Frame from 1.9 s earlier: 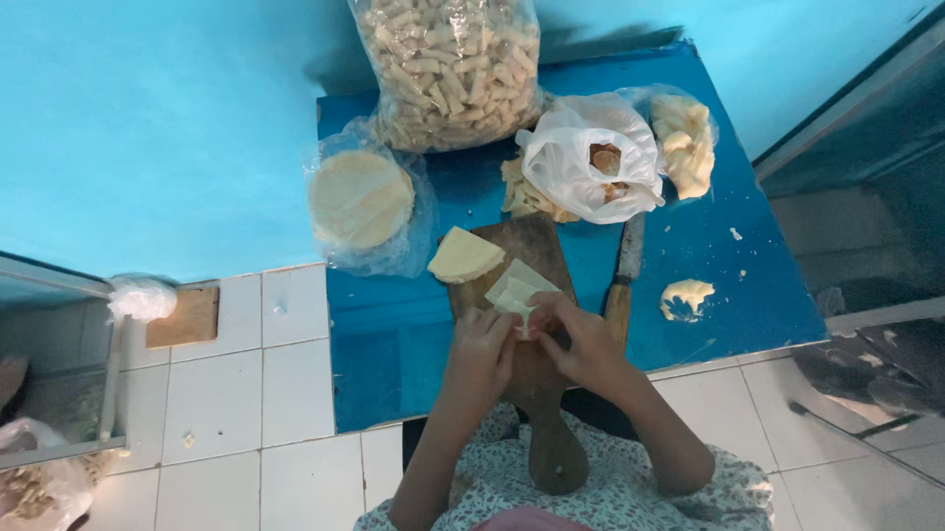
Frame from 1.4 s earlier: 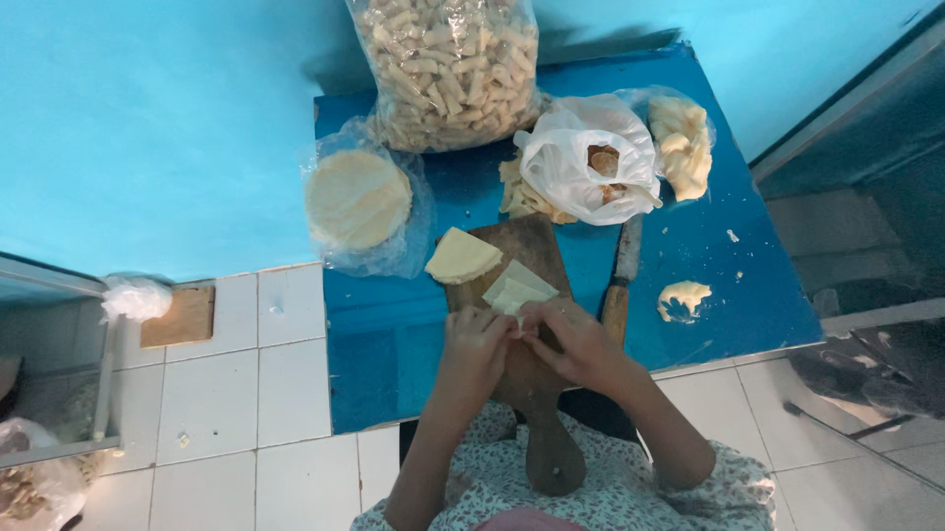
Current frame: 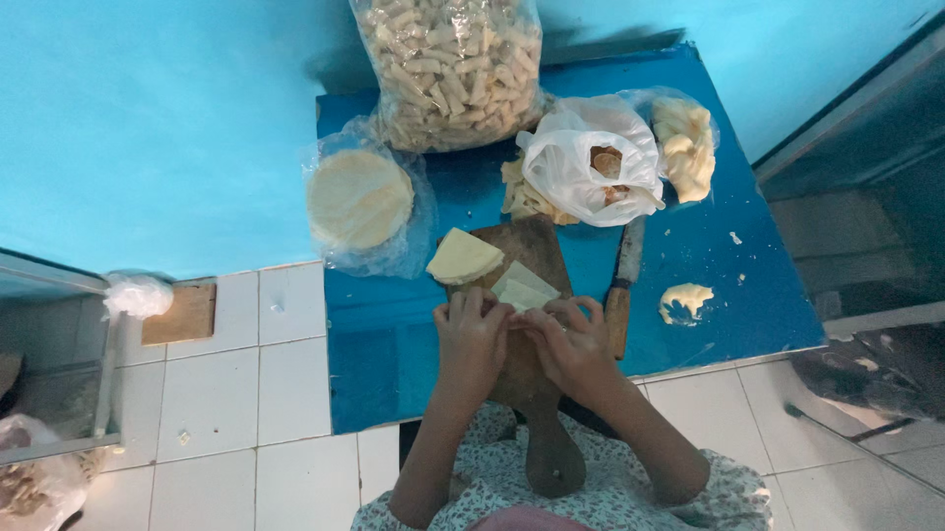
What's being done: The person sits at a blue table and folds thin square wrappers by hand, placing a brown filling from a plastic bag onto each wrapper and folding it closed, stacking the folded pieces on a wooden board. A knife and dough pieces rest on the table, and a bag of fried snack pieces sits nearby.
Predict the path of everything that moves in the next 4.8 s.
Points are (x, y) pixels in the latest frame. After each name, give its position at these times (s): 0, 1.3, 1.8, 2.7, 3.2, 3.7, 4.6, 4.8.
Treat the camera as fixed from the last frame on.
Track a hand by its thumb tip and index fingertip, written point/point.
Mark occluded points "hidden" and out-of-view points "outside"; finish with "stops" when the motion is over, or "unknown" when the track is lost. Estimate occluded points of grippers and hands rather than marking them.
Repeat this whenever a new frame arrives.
small white plastic spoon: hidden hidden hidden (601, 148) (631, 171) (612, 222) (527, 308) (529, 308)
left hand: (506, 323)/(509, 311) (508, 308)/(498, 288) (510, 314)/(499, 295) (499, 309)/(488, 291) (505, 320)/(494, 312) (502, 315)/(491, 294) stops
right hand: (534, 332)/(526, 313) outside (630, 206)/(636, 180) (627, 170)/(599, 136) (663, 141)/(677, 110) (651, 205)/(662, 176) (570, 323)/(564, 310) (578, 320)/(574, 311)

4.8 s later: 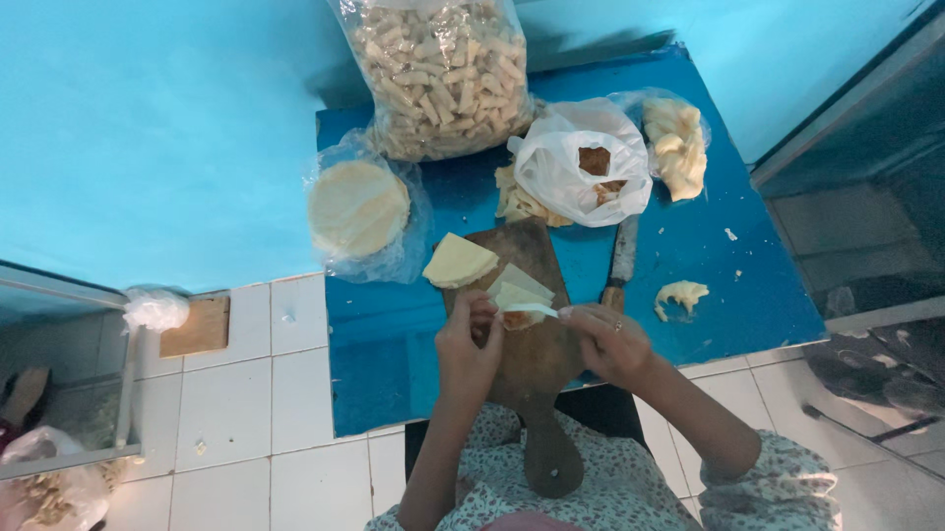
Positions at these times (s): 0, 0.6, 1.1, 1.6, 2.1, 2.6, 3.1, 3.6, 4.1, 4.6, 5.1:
small white plastic spoon: (529, 310) (573, 275) hidden hidden hidden hidden hidden hidden hidden hidden hidden
left hand: (500, 317)/(487, 299) (505, 317)/(494, 296) (512, 321)/(504, 297) (521, 324)/(513, 291) (524, 320)/(518, 291) (522, 333)/(520, 317) (509, 327)/(518, 312) (513, 330)/(519, 314) (513, 326)/(517, 315) (512, 313)/(510, 308) (515, 325)/(512, 317)
right hand: (578, 321)/(573, 311) (620, 274)/(637, 253) (626, 222)/(636, 182) (555, 310)/(562, 268) (536, 320)/(546, 284) (545, 331)/(540, 295) (543, 328)/(532, 302) (538, 314)/(533, 288) (533, 314)/(528, 290) (530, 318)/(524, 298) (526, 319)/(519, 291)

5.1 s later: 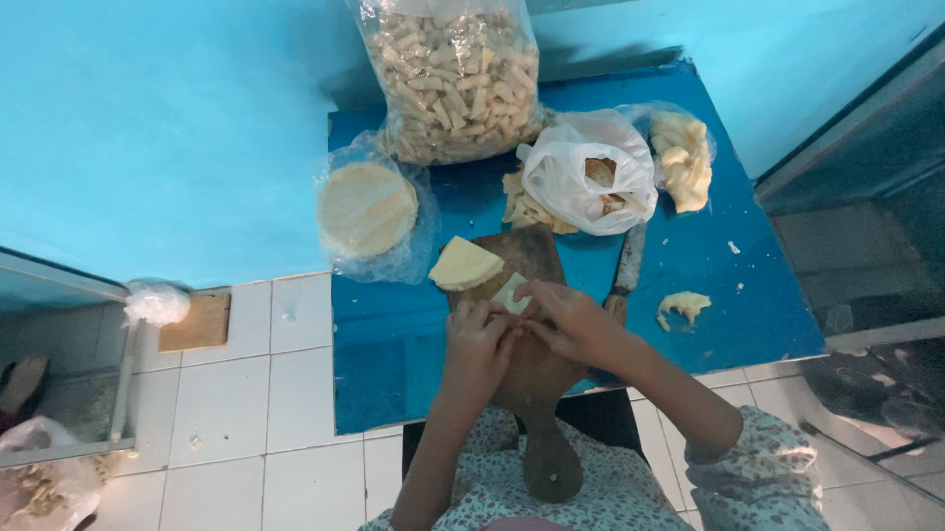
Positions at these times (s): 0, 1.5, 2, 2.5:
left hand: (516, 330)/(514, 323) (508, 313)/(508, 307) (503, 315)/(507, 305) (497, 306)/(501, 292)

